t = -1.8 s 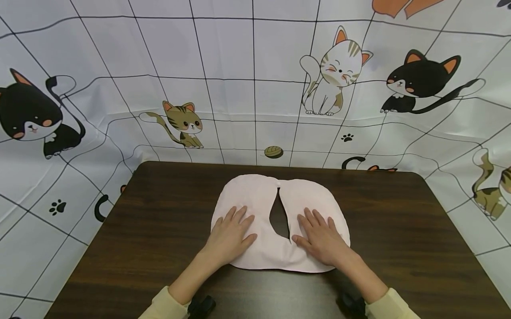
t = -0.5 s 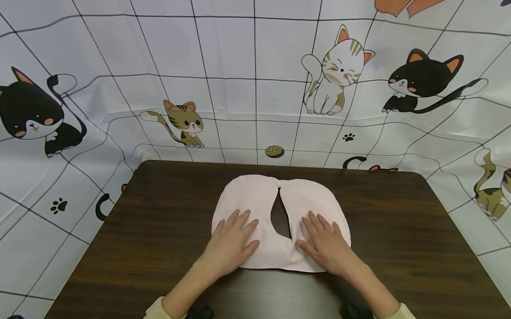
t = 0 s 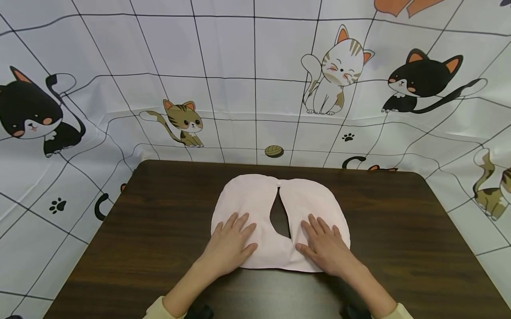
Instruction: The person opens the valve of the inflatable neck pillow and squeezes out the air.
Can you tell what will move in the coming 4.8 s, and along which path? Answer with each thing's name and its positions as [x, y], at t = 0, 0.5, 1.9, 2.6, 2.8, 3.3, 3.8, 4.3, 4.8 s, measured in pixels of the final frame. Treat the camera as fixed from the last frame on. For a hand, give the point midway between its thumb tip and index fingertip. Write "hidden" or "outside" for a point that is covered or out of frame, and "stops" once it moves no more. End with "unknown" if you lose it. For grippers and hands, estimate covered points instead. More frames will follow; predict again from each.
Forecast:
left hand: [253, 233] [252, 236] [252, 247] [251, 250] [250, 251] [250, 251] [254, 251] [266, 260] [267, 267]
right hand: [297, 232] [297, 234] [294, 241] [293, 246] unknown

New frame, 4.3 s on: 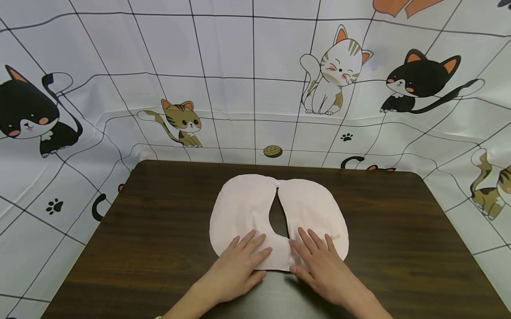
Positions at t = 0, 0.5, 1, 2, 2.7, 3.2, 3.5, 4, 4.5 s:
left hand: [265, 260] [266, 267] [266, 268] [261, 195] stops
right hand: [286, 253] [281, 263] [281, 264] [284, 197] stops

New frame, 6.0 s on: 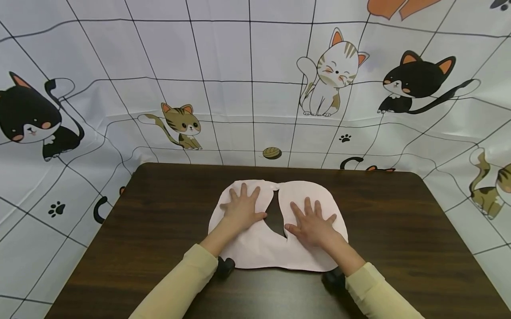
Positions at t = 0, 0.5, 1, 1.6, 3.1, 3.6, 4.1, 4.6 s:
left hand: [260, 200] [260, 201] [258, 200] [251, 199] [252, 228] stops

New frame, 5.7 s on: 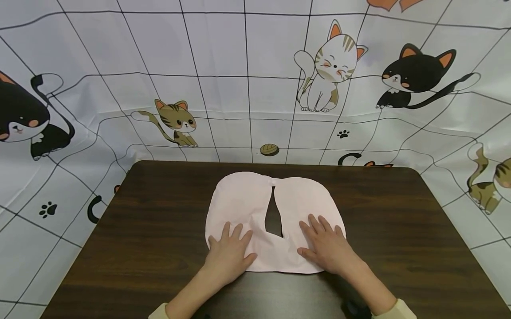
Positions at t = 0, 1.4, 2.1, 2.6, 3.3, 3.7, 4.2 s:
left hand: [251, 243] [252, 243] [265, 252] [266, 259] [261, 254] [256, 255] [265, 258]
right hand: [298, 236] [297, 234] [281, 245] [280, 251] [285, 250] [286, 250] [282, 261]

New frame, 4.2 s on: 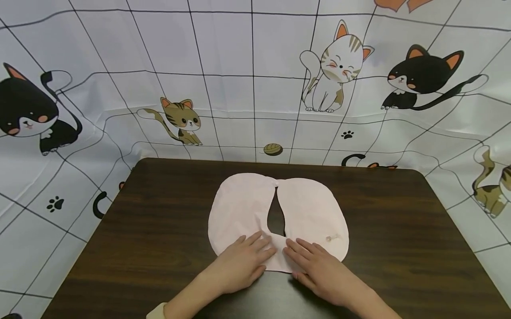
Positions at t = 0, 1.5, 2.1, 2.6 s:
left hand: [268, 257] [212, 197] [212, 200] [219, 203]
right hand: [284, 260] [332, 198] [335, 200] [340, 202]

